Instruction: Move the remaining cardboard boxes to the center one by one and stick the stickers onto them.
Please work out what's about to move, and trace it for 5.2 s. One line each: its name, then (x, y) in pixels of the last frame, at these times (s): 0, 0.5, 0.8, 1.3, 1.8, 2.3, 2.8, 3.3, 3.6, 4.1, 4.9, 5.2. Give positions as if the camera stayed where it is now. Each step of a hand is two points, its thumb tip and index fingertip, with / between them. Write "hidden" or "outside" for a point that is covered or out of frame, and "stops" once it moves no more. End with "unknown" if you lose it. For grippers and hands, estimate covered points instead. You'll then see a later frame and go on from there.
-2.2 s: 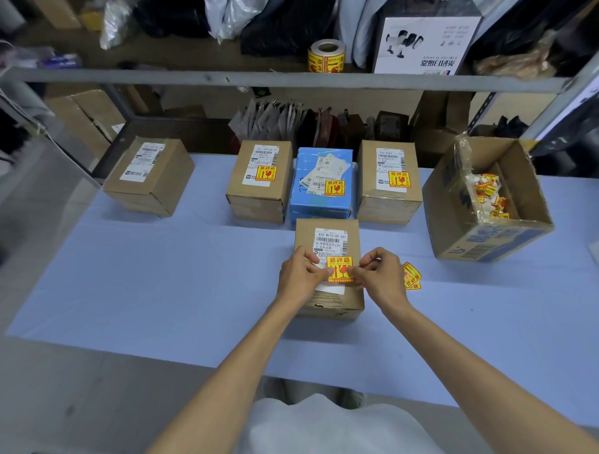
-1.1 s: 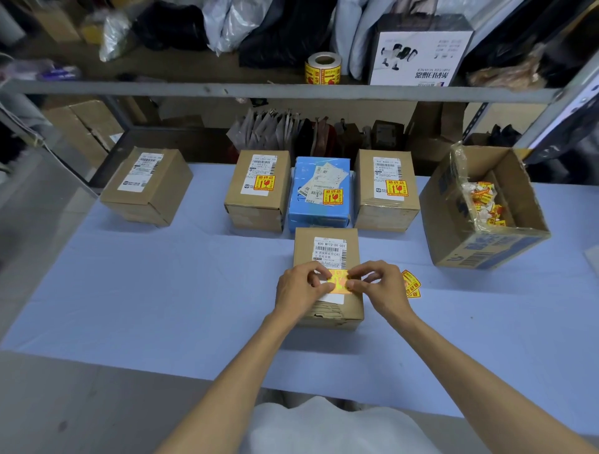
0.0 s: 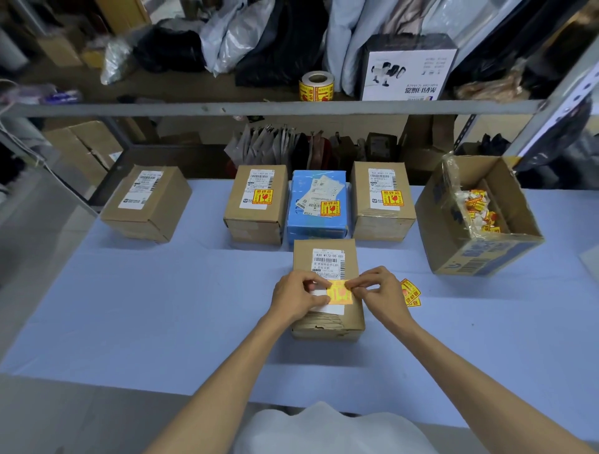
brown cardboard box with shipping label: (328, 287) (328, 287) (328, 287) (328, 287) (328, 287) (328, 287) (328, 287) (328, 287) (328, 287) (325, 288) (174, 268) (175, 222)
yellow and red fragile sticker: (340, 292) (340, 293) (340, 293) (340, 293) (340, 293) (340, 293) (340, 293) (340, 293) (340, 293) (339, 290) (178, 269) (179, 219)
white sticker backing paper: hidden hidden (320, 252) (338, 218) (354, 216) (387, 209) (481, 195) (482, 191) hidden hidden hidden hidden
left hand: (333, 298)/(330, 285) (320, 297)/(325, 282) (316, 249)/(316, 245) (336, 222)/(340, 211) (354, 214)/(351, 213) (388, 208)/(387, 207) (474, 195)/(487, 184) (484, 191)/(477, 181) (397, 210)/(389, 202) (309, 287)/(293, 270) (157, 284)/(144, 267) (157, 235)/(153, 214)
right hand: (351, 288)/(346, 281) (351, 291)/(346, 278) (321, 260)/(322, 250) (344, 219)/(342, 213) (356, 219)/(351, 213) (387, 208)/(389, 207) (501, 191)/(490, 187) (517, 188)/(505, 185) (420, 218)/(415, 213) (347, 287)/(355, 265) (165, 291)/(183, 258) (172, 241)/(183, 214)

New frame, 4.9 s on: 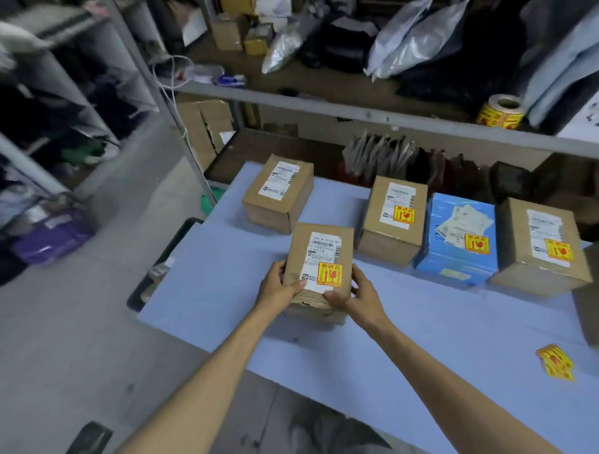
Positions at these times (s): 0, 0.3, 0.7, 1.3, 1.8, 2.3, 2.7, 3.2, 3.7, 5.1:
brown cardboard box with shipping label: (319, 271) (323, 223) (336, 201) (336, 206) stops
brown cardboard box with shipping label: (279, 192) (279, 192) (279, 192) (282, 191) (265, 209) (280, 270) (399, 309) (463, 321) (474, 323) (483, 334)
yellow and red fragile sticker: (329, 274) (333, 223) (343, 202) stops
yellow and red fragile sticker: (555, 359) (555, 359) (555, 359) (555, 359) (555, 359) (555, 359) (555, 359) (555, 359) (555, 359) (491, 285)
left hand: (305, 283)/(290, 262) (309, 234)/(304, 211) (324, 213)/(317, 194) (269, 181)/(261, 165) (249, 206)/(244, 189) (261, 277)/(256, 250) (384, 327)/(376, 286) (450, 329)/(433, 288) (460, 332)/(440, 291) (502, 299)/(496, 292)
right hand: (323, 296)/(337, 265) (326, 245)/(339, 219) (336, 216)/(350, 203) (294, 192)/(299, 181) (262, 214)/(285, 199) (283, 286)/(302, 256) (412, 331)/(444, 302) (483, 341)/(513, 315) (497, 341)/(513, 310) (517, 309)/(528, 293)

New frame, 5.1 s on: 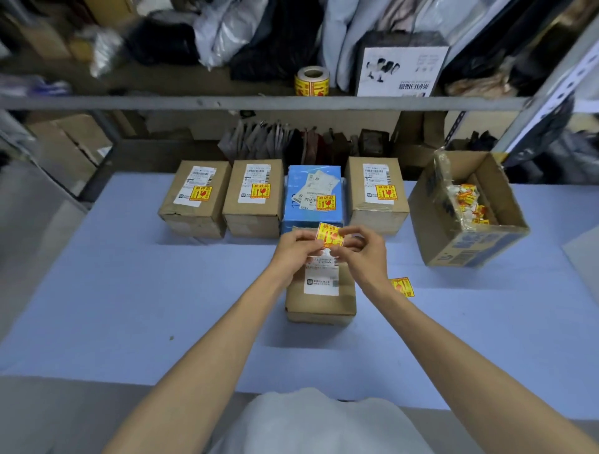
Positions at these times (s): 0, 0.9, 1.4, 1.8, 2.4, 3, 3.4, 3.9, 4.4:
yellow and red fragile sticker: (329, 235) (318, 246) (316, 239) (311, 235) (314, 238) (314, 238) (315, 239) (315, 235) (316, 230)
left hand: (321, 243)/(320, 239) (304, 234)/(304, 237) (303, 235)/(307, 240) (305, 231)/(309, 234) (309, 233)/(312, 234) (308, 232)/(311, 234) (311, 231)/(312, 234) (312, 220)/(311, 227) (311, 222)/(310, 223)
right hand: (331, 248)/(339, 232) (324, 231)/(324, 233) (318, 231)/(319, 230) (310, 234)/(309, 235) (313, 231)/(311, 236) (307, 231)/(309, 236) (314, 230)/(311, 235) (314, 224)/(312, 229) (310, 225)/(316, 223)

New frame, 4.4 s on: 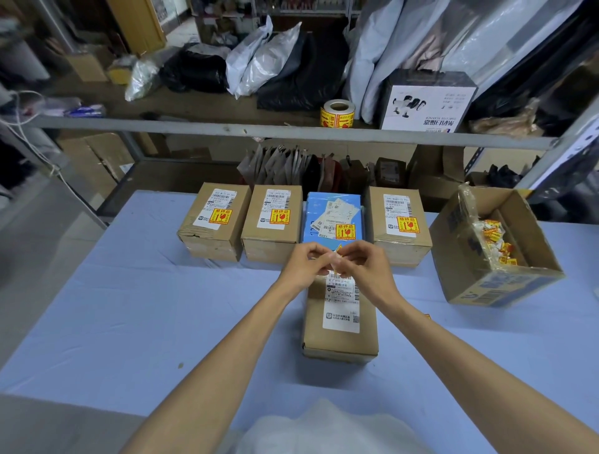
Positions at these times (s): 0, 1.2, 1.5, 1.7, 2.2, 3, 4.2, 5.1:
yellow and red fragile sticker: (337, 261) (343, 256) (340, 256) (339, 257) (345, 253) (347, 250) (350, 308) (354, 314)
left hand: (334, 253)/(333, 254) (300, 237)/(301, 256) (305, 251)/(320, 252) (336, 258)/(325, 257) (355, 263)/(341, 248) (335, 247)/(335, 249) (340, 306)/(336, 305) (345, 310)/(327, 296)
right hand: (334, 257)/(339, 255) (355, 260)/(357, 247) (353, 261)/(355, 249) (350, 264)/(354, 252) (354, 258)/(358, 251) (357, 256)/(355, 254) (359, 308)/(363, 307) (365, 314)/(379, 312)

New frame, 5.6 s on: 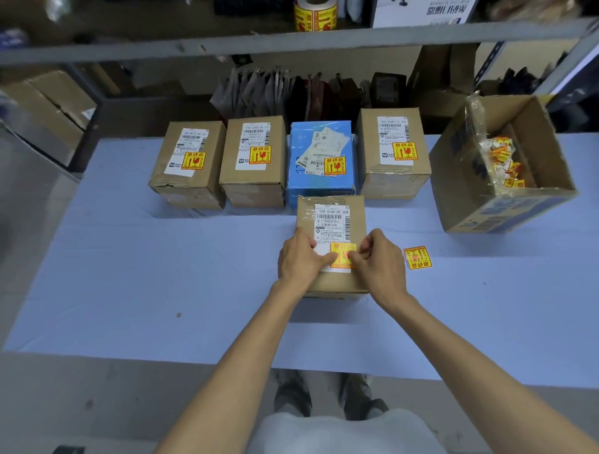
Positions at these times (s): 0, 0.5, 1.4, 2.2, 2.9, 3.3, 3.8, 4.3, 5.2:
brown cardboard box with shipping label: (331, 245) (331, 245) (331, 245) (331, 245) (331, 245) (331, 245) (331, 245) (331, 248) (108, 257)
yellow and red fragile sticker: (343, 256) (343, 255) (343, 255) (343, 255) (343, 255) (343, 255) (343, 255) (341, 258) (107, 261)
white sticker backing paper: hidden hidden (330, 215) (397, 167) (469, 166) (525, 137) hidden hidden hidden
left hand: (336, 254)/(311, 244) (326, 255)/(323, 240) (323, 214)/(335, 203) (401, 158)/(400, 159) (468, 167)/(470, 167) (512, 148)/(507, 147) (411, 170)/(410, 155) (318, 264)/(297, 226) (84, 275)/(62, 246)
right hand: (354, 253)/(366, 250) (355, 250)/(354, 238) (354, 221)/(352, 202) (399, 160)/(399, 161) (471, 165)/(469, 160) (552, 151)/(545, 147) (435, 188)/(436, 170) (343, 262)/(361, 236) (109, 263)/(125, 227)

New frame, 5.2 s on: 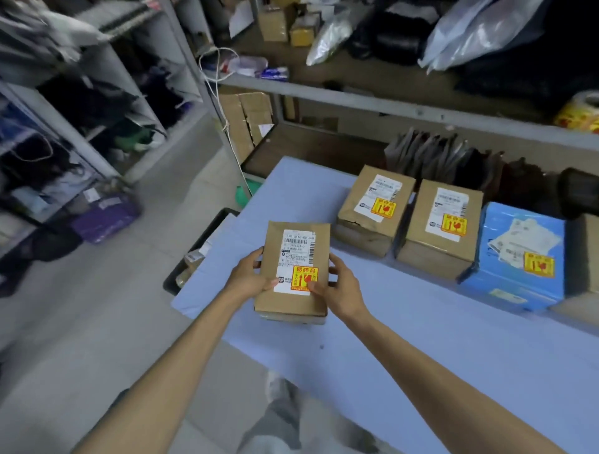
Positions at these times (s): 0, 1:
brown cardboard box with shipping label: (295, 271) (315, 187)
yellow and red fragile sticker: (304, 278) (315, 190)
left hand: (279, 281)/(264, 247) (296, 195)/(294, 173)
right hand: (308, 282)/(324, 252) (315, 201)/(329, 190)

